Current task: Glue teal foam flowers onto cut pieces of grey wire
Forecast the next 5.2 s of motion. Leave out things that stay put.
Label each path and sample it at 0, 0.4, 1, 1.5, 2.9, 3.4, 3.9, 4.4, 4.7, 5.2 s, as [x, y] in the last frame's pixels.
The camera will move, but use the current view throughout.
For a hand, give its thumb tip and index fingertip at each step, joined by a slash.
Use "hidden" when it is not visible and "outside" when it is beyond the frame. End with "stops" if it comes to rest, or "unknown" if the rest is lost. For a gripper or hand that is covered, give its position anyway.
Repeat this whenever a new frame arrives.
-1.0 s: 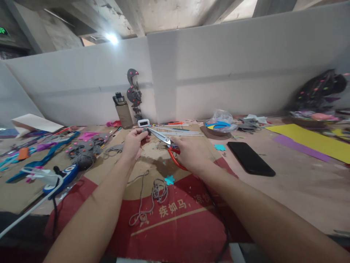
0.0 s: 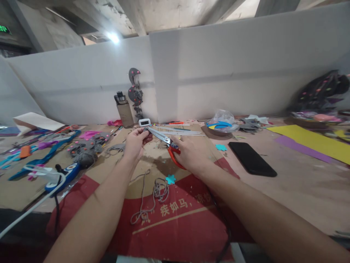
left hand: [150, 131]/[148, 129] [150, 131]/[148, 130] [150, 131]/[148, 130] [150, 132]/[148, 130] [145, 128]/[142, 126] [143, 128]/[139, 126] [142, 129]/[138, 127] [142, 129]/[139, 127] [142, 129]/[139, 127] [142, 128]/[142, 126]
right hand: [175, 149]/[171, 139] [176, 149]/[171, 138] [175, 148]/[171, 138] [176, 149]/[171, 139] [167, 147]/[168, 139] [168, 150]/[166, 143] [169, 151]/[166, 143] [168, 151]/[165, 144] [167, 150]/[165, 144] [167, 149]/[168, 139]

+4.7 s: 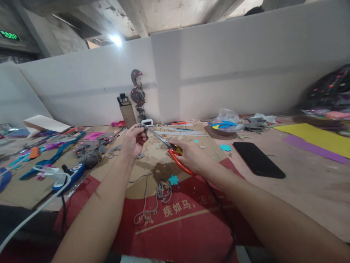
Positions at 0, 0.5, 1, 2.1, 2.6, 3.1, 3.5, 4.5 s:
scissors with red and yellow handles: [171, 146] [173, 142] [173, 141] [171, 142] [173, 141] [171, 138] [172, 138] [174, 140]
left hand: [145, 130]/[141, 128] [145, 129]/[144, 127] [147, 128]/[147, 128] [151, 130]/[149, 126] [149, 130]/[147, 127] [152, 131]/[151, 129] [153, 132]/[152, 131] [152, 132]/[148, 131]
right hand: [170, 151]/[167, 145] [169, 149]/[171, 139] [176, 147]/[174, 138] [176, 149]/[173, 140] [175, 146]/[172, 139] [179, 148]/[174, 136] [179, 147]/[176, 136] [177, 146]/[175, 136]

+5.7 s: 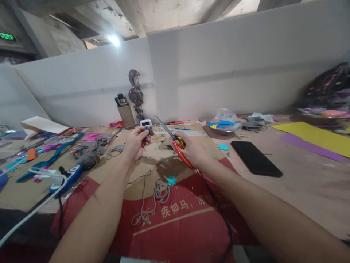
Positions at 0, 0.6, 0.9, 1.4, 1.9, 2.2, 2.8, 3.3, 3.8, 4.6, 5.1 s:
left hand: [151, 131]/[150, 130] [151, 133]/[149, 130] [151, 134]/[151, 132] [151, 134]/[152, 134] [149, 132]/[150, 133] [150, 132]/[150, 133] [148, 133]/[147, 137] [149, 131]/[148, 134] stops
right hand: [175, 144]/[172, 137] [178, 148]/[174, 136] [179, 149]/[174, 136] [183, 148]/[174, 135] [185, 148]/[174, 138] [184, 148]/[174, 137] [182, 149]/[173, 139] [175, 146]/[172, 138] [178, 147]/[174, 140] stops

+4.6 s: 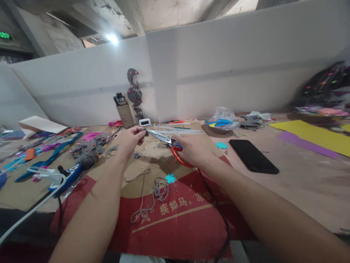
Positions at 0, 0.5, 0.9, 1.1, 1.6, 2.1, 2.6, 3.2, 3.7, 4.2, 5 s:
scissors with red and yellow handles: [170, 140] [169, 141] [169, 141] [169, 140] [170, 139] [169, 140] [169, 141] [173, 141] [169, 162] [163, 173] [163, 173]
small grey craft piece: [146, 133] [146, 133] [146, 133] [146, 134] [146, 134] [146, 135] [146, 135] [145, 135] [148, 134] [163, 142] [169, 145]
left hand: [147, 131]/[147, 132] [147, 132]/[147, 132] [147, 132]/[147, 133] [147, 132]/[147, 133] [147, 133]/[147, 134] [147, 134]/[147, 135] [148, 133]/[146, 135] [147, 133]/[145, 134] [151, 132]/[148, 133] [164, 140]/[162, 140] [171, 146]/[167, 147]
right hand: [176, 147]/[173, 140] [176, 148]/[172, 140] [176, 148]/[172, 139] [177, 147]/[173, 139] [185, 144]/[173, 136] [184, 146]/[173, 137] [182, 147]/[174, 139] [178, 147]/[174, 140] [168, 166]/[167, 159] [170, 137]/[173, 128] [170, 145]/[170, 148]

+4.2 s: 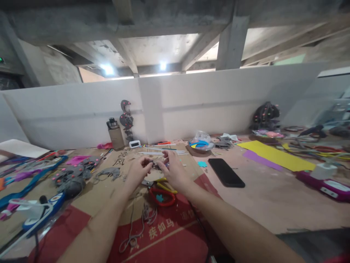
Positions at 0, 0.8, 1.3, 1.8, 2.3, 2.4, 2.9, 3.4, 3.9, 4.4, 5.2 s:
small grey craft piece: [154, 164] [158, 168] [158, 168] [146, 161] [142, 157] [144, 158] [147, 160] [147, 159] [156, 163] [157, 163] [160, 164]
left hand: [154, 163]/[152, 163] [161, 168]/[157, 169] [158, 169]/[157, 169] [148, 161]/[145, 160] [145, 159]/[144, 155] [146, 160]/[146, 155] [149, 161]/[147, 160] [148, 160]/[145, 161] [156, 164]/[155, 165] [157, 165]/[153, 168] [160, 166]/[157, 169]
right hand: [159, 161]/[161, 152] [160, 167]/[159, 170] [160, 166]/[159, 170] [160, 165]/[160, 170] [150, 176]/[153, 183] [145, 185]/[151, 191] [142, 205]/[139, 205] [158, 165]/[158, 157] [158, 165]/[159, 169] [159, 160]/[160, 162] [162, 157]/[162, 162]

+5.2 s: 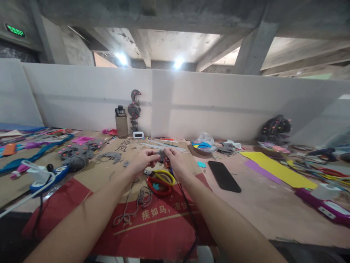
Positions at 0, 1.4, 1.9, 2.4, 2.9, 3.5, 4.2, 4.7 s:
scissors with red and yellow handles: [155, 175] [155, 175] [155, 175] [155, 175] [155, 175] [155, 175] [151, 170] [178, 149]
small grey craft piece: [162, 154] [162, 153] [161, 155] [161, 155] [160, 155] [156, 151] [137, 136] [146, 145]
left hand: [161, 156]/[158, 159] [161, 155]/[158, 157] [161, 157]/[159, 158] [160, 156]/[159, 158] [159, 157]/[158, 158] [156, 151]/[154, 154] [138, 138]/[136, 137] [147, 145]/[144, 145]
right hand: [165, 147]/[164, 153] [165, 152]/[165, 151] [164, 155]/[163, 156] [162, 157]/[163, 158] [163, 155]/[162, 156] [163, 151]/[163, 155] [159, 177]/[155, 169] [181, 155]/[181, 148]

